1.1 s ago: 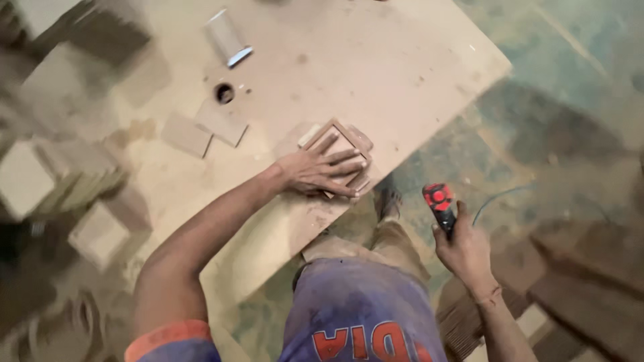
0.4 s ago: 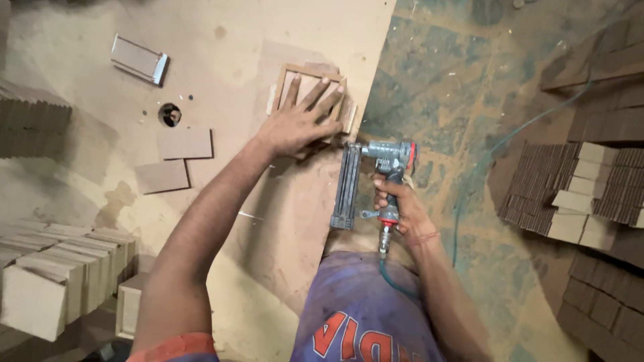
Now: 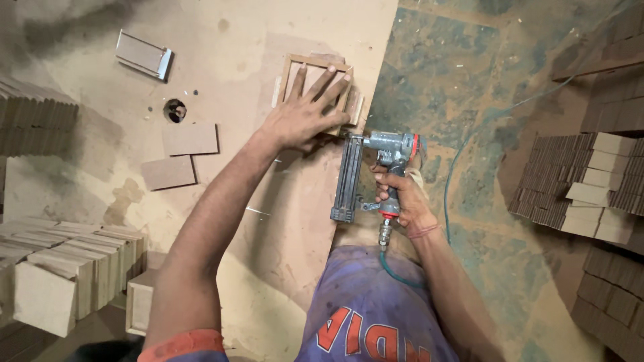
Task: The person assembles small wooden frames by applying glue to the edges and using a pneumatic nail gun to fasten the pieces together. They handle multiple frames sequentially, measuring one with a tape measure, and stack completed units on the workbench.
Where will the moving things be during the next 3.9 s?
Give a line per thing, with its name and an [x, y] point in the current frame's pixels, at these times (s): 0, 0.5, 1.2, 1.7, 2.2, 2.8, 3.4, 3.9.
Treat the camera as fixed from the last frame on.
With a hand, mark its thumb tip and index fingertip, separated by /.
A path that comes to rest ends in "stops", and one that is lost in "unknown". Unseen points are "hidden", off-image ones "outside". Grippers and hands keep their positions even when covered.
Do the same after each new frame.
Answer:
grey and red pneumatic nail gun: [380, 169] [381, 170] [382, 171] [389, 170] [357, 177] [359, 173] stops
left hand: [312, 148]/[345, 120] [316, 143]/[350, 117] [316, 145]/[351, 116] [317, 138]/[330, 104] [332, 170]/[316, 164] stops
right hand: [376, 176]/[373, 168] [377, 179]/[374, 170] [380, 183]/[375, 172] [396, 182]/[384, 164] [337, 214]/[347, 175] [339, 211]/[349, 175] [341, 217]/[351, 177] [345, 218]/[355, 176]

